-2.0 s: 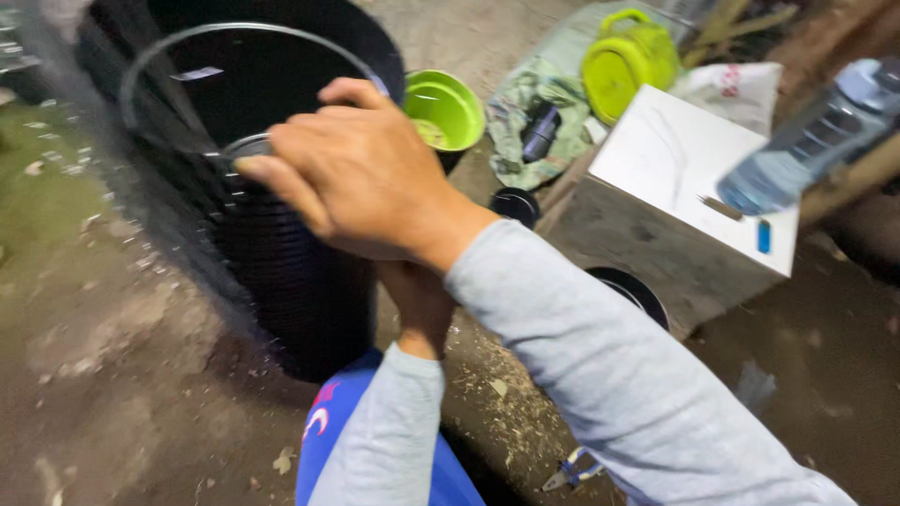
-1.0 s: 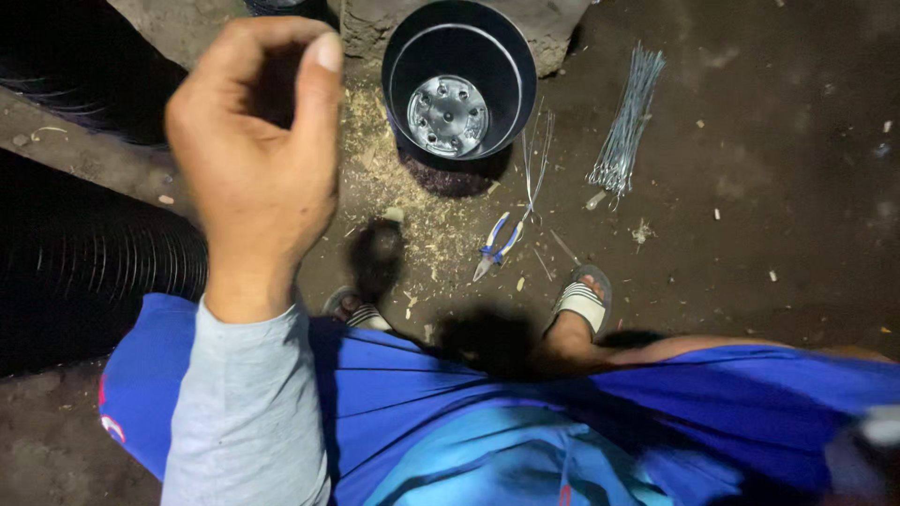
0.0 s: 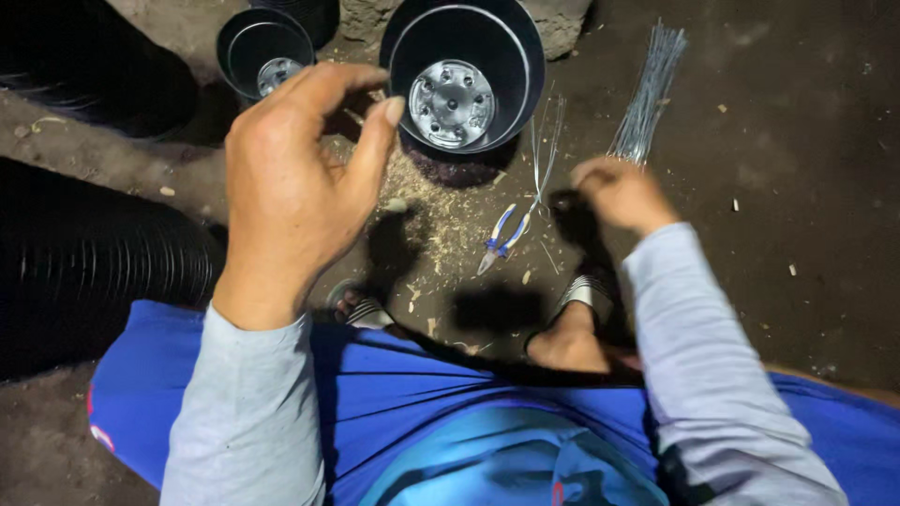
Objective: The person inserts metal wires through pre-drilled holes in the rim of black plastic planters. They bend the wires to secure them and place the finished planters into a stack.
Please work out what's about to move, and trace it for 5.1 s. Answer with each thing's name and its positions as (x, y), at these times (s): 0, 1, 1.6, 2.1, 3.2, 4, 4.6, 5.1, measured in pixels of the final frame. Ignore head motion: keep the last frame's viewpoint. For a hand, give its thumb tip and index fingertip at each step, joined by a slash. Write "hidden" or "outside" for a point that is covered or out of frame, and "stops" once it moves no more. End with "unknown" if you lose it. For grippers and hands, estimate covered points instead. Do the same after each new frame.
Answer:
three-legged wire hanger: (537, 157) (537, 157) (537, 157) (535, 161) (623, 194) (592, 188) (588, 193) (584, 202)
left hand: (392, 102)/(377, 79) (446, 151)/(429, 119) (454, 167)/(445, 136) (460, 174)/(449, 143) (600, 219)/(613, 199) (580, 210)/(587, 191) (578, 206)/(578, 194) (587, 214)/(592, 205)
right hand: (581, 176)/(573, 171) (538, 223)/(541, 195) (533, 220)/(531, 192) (552, 189)/(552, 178) (675, 185)/(671, 151) (630, 179)/(614, 173) (632, 178)/(618, 174) (636, 174)/(618, 170)

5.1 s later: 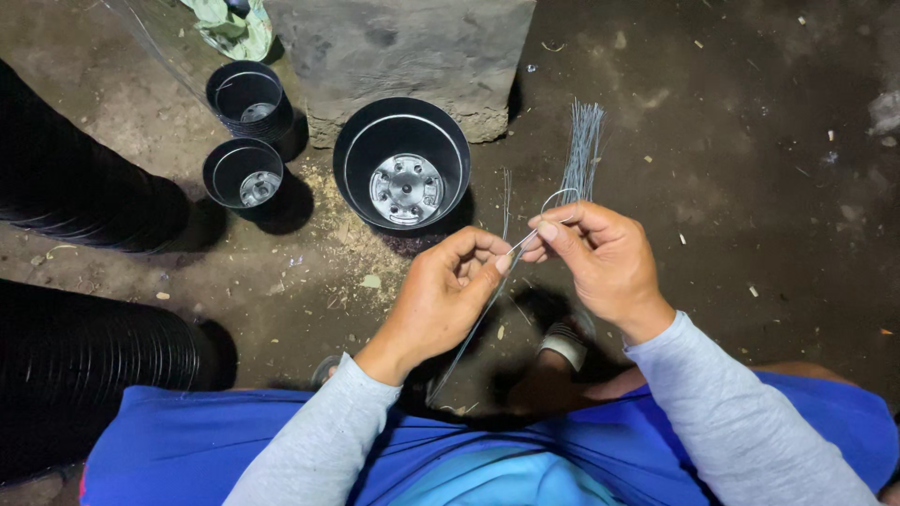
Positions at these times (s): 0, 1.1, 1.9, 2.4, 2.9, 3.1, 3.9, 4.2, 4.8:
three-legged wire hanger: (513, 256) (507, 252) (464, 221) (467, 218) (420, 204) (412, 191) (425, 188) (452, 190) (425, 206)
left hand: (509, 265)/(514, 258) (506, 262)/(506, 270) (467, 220)/(462, 219) (467, 222)/(470, 229) (439, 207)/(445, 212) (427, 205)/(428, 206) (435, 213)/(445, 214) (417, 211)/(411, 199) (412, 194)/(418, 169)
right hand: (546, 227)/(534, 226) (525, 247)/(523, 221) (488, 279)/(483, 282) (490, 305)/(479, 293) (497, 293)/(491, 288) (519, 269)/(514, 263) (509, 286)/(496, 282) (542, 305)/(523, 302) (545, 304)/(527, 286)

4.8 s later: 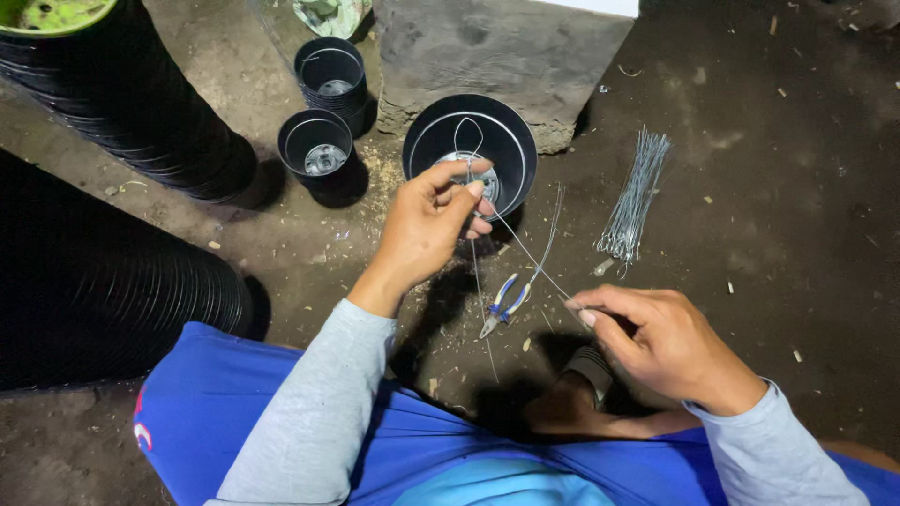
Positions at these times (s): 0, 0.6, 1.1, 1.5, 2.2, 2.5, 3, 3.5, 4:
three-legged wire hanger: (485, 204) (482, 185) (519, 209) (483, 131) (642, 49) (609, 37) (598, 35) (535, 33) (461, 21)
large black plastic planter: (470, 148) (470, 148) (470, 148) (470, 148) (470, 148) (473, 159) (472, 159) (477, 146) (537, 245)
left hand: (478, 189)/(488, 166) (457, 168)/(479, 164) (486, 180)/(500, 158) (420, 130)/(425, 102) (463, 217)/(460, 215) (468, 216)/(478, 216) (472, 222)/(464, 211) (487, 204)/(472, 203) (513, 195)/(493, 196)
right hand: (590, 321)/(574, 300) (638, 279)/(637, 267) (623, 289)/(621, 273) (620, 262)/(620, 250) (629, 244)/(631, 237) (618, 251)/(619, 241) (606, 256)/(605, 246) (594, 245)/(596, 235) (598, 244)/(600, 225)

